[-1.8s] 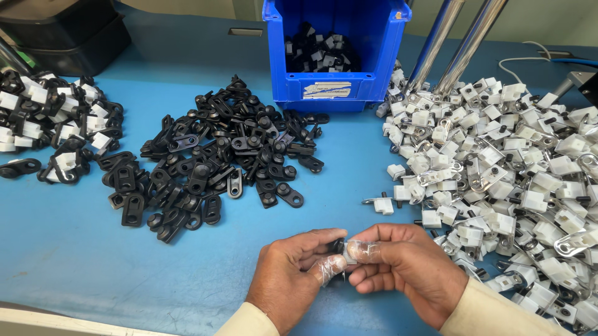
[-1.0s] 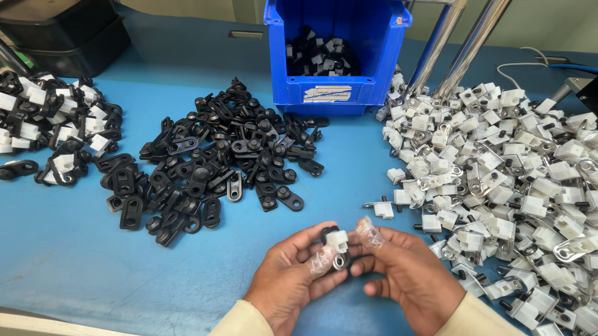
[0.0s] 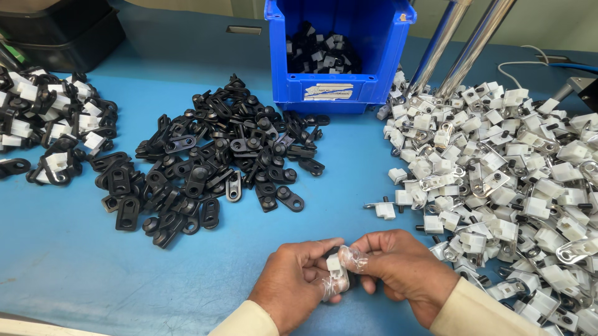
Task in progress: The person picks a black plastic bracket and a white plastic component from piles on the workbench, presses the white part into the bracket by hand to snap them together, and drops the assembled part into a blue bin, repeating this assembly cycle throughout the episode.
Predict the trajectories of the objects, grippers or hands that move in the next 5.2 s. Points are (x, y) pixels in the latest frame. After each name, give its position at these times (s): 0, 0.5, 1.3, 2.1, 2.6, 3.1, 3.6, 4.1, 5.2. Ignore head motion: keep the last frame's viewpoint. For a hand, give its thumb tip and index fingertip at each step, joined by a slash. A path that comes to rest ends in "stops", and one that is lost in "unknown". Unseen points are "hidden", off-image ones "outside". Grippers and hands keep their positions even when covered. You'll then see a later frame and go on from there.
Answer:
black plastic bracket: (342, 261) (342, 257) (349, 259) (351, 279) (347, 268) (350, 274) (352, 282) (354, 286) (365, 285)
white plastic component with metal tab: (335, 267) (340, 259) (358, 265) (357, 269) (355, 263) (358, 266) (358, 269) (359, 273) (363, 270)
left hand: (339, 282)/(345, 244) (349, 270)/(342, 240) (351, 285)/(348, 248) (346, 279)/(348, 257) (347, 277)/(346, 256) (346, 273)/(352, 256) (341, 276)/(345, 266) (335, 289)/(331, 274) (349, 278)/(346, 275)
right hand: (346, 253)/(353, 266) (367, 266)/(359, 248) (360, 273)/(362, 246) (370, 274)/(360, 254) (362, 270)/(358, 251) (360, 271)/(357, 254) (367, 276)/(361, 258) stops

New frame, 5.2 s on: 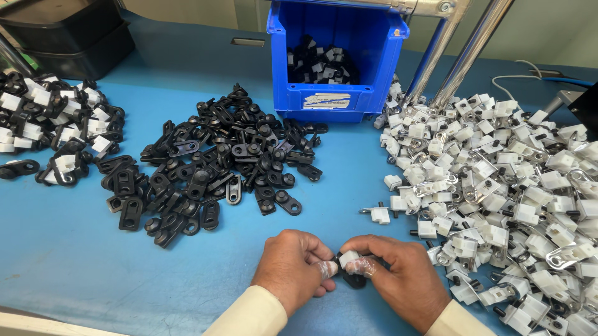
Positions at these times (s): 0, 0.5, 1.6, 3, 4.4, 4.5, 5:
black plastic bracket: (350, 273) (354, 273) (367, 269) (366, 258) (357, 258) (352, 263) (335, 270)
white plastic component with metal tab: (349, 259) (353, 260) (374, 249) (371, 251) (353, 245) (348, 247) (332, 252)
left hand: (335, 266)/(333, 264) (340, 273)/(334, 259) (354, 264)/(342, 261) (384, 271)/(357, 286) (352, 253)/(341, 233) (348, 255)/(344, 240) (326, 262)/(322, 247)
right hand: (354, 264)/(345, 248) (363, 265)/(354, 247) (379, 259)/(376, 239) (377, 254)/(365, 238) (367, 246)/(352, 234) (363, 249)/(343, 235) (349, 255)/(332, 241)

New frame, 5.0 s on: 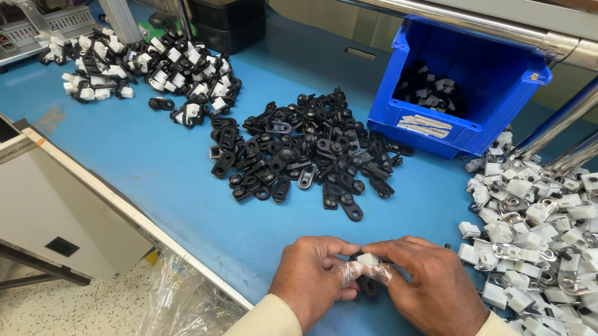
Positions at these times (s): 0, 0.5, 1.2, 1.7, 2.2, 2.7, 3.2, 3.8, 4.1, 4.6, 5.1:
black plastic bracket: (364, 278) (354, 281) (352, 256) (349, 249) (348, 253) (356, 262) (358, 262) (368, 260) (367, 265) (372, 269) (380, 293)
white plastic component with metal tab: (367, 261) (362, 263) (362, 252) (359, 251) (359, 257) (363, 269) (363, 264) (369, 261) (371, 265) (375, 269) (375, 288)
left hand: (359, 267)/(360, 253) (342, 275)/(355, 247) (358, 276)/(359, 241) (353, 268)/(352, 233) (357, 273)/(355, 241) (359, 281)/(366, 251) (357, 276)/(361, 252) (368, 270)/(368, 250) (368, 274)/(370, 255) (371, 281)/(374, 260) (376, 294)/(379, 280)
right hand: (383, 271)/(371, 251) (363, 265)/(362, 261) (361, 247)/(363, 254) (360, 258)/(365, 235) (363, 248)/(363, 250) (375, 262)/(375, 274) (382, 265)/(376, 255) (388, 260)/(378, 275) (385, 270)/(377, 274) (390, 270)/(381, 280) (391, 286)/(385, 287)

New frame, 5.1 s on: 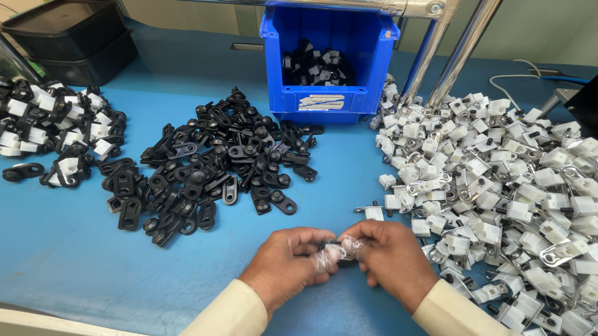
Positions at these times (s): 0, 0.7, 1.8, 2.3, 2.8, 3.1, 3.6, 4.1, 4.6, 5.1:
black plastic bracket: (340, 254) (342, 230) (333, 259) (336, 259) (337, 258) (337, 259) (332, 251) (329, 244) (334, 246) (318, 257)
white plastic component with metal tab: (335, 252) (341, 232) (337, 265) (338, 266) (337, 266) (335, 263) (329, 255) (327, 247) (332, 249) (324, 262)
left hand: (335, 256)/(335, 243) (343, 235)/(342, 236) (342, 275)/(332, 259) (340, 276)/(333, 262) (336, 271)/(334, 261) (333, 261)/(333, 258) (327, 256)/(330, 258) (328, 245)/(328, 250) (333, 253)/(332, 246) (328, 271)/(317, 249)
right hand: (347, 244)/(343, 247) (351, 230)/(346, 233) (347, 248)/(346, 253) (353, 248)/(349, 256) (353, 247)/(346, 256) (360, 233)/(349, 251) (357, 232)/(347, 250) (343, 260)/(337, 247) (357, 251)/(349, 240) (337, 252)/(330, 249)

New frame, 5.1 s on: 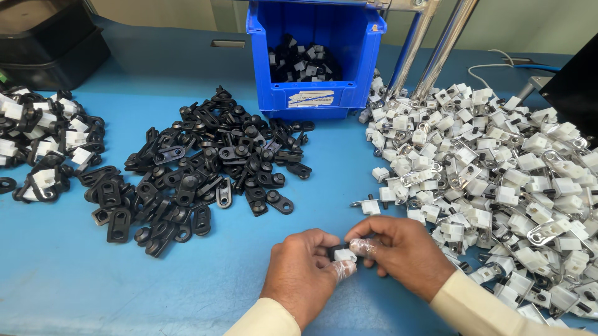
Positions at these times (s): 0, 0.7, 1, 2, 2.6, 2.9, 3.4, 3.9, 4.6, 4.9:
black plastic bracket: (338, 251) (337, 245) (311, 191) hidden hidden hidden hidden hidden hidden hidden
white plastic component with metal tab: (345, 256) (343, 249) (322, 189) hidden hidden hidden hidden hidden hidden hidden
black plastic bracket: (279, 203) (279, 203) (279, 203) (285, 205) (310, 216) (316, 240) (313, 236) (333, 243) (319, 235) (331, 239)
white plastic component with metal tab: (370, 207) (370, 207) (370, 207) (336, 225) (330, 226) (350, 210) (345, 216) (332, 221) (326, 232) (328, 227)
left hand: (351, 264)/(337, 244) (340, 253)/(335, 240) (283, 227)/(286, 234) (258, 200)/(271, 192) (278, 225)/(289, 214) (297, 236)/(291, 240) (300, 237)/(286, 235) (319, 242)/(308, 245) (303, 224)/(306, 231) (309, 218)/(309, 226)
right hand: (356, 246)/(349, 243) (360, 249)/(348, 242) (342, 184)/(329, 176) (329, 220)/(320, 205) (315, 221)/(314, 203) (336, 218)/(337, 197) (339, 226)/(346, 214) (333, 236)/(335, 218) (327, 237)/(323, 217) (324, 229)/(324, 212)

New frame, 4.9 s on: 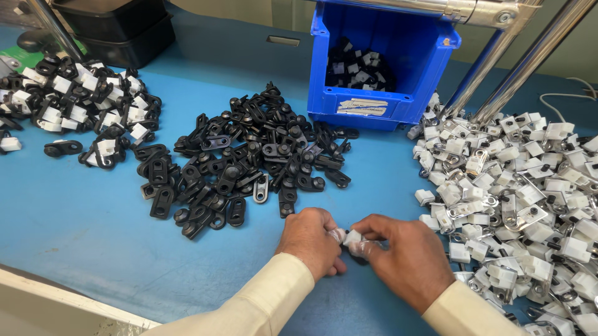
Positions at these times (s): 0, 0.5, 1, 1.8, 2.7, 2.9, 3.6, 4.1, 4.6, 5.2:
black plastic bracket: (354, 252) (359, 254) (361, 249) (352, 247) (353, 249) (354, 251) (352, 256) (363, 275) (356, 260) (359, 268)
white plastic component with metal tab: (353, 240) (362, 237) (363, 237) (362, 245) (352, 251) (351, 250) (353, 257) (353, 279) (356, 263) (361, 274)
left hand: (341, 231)/(340, 239) (366, 255)/(345, 262) (345, 245)/(352, 252) (370, 269)/(349, 231) (358, 261)/(353, 239) (355, 267)/(351, 240) (362, 269)/(353, 253) (357, 285)/(354, 270) (359, 267)/(356, 267) (365, 281)/(359, 277)
right hand: (355, 245)/(357, 228) (367, 243)/(357, 227) (371, 242)/(364, 222) (365, 246)/(359, 238) (375, 258)/(370, 244) (376, 274)/(371, 253) (368, 263)/(366, 265) (372, 256)/(366, 258) (370, 262)/(363, 264) (374, 247)/(366, 261)

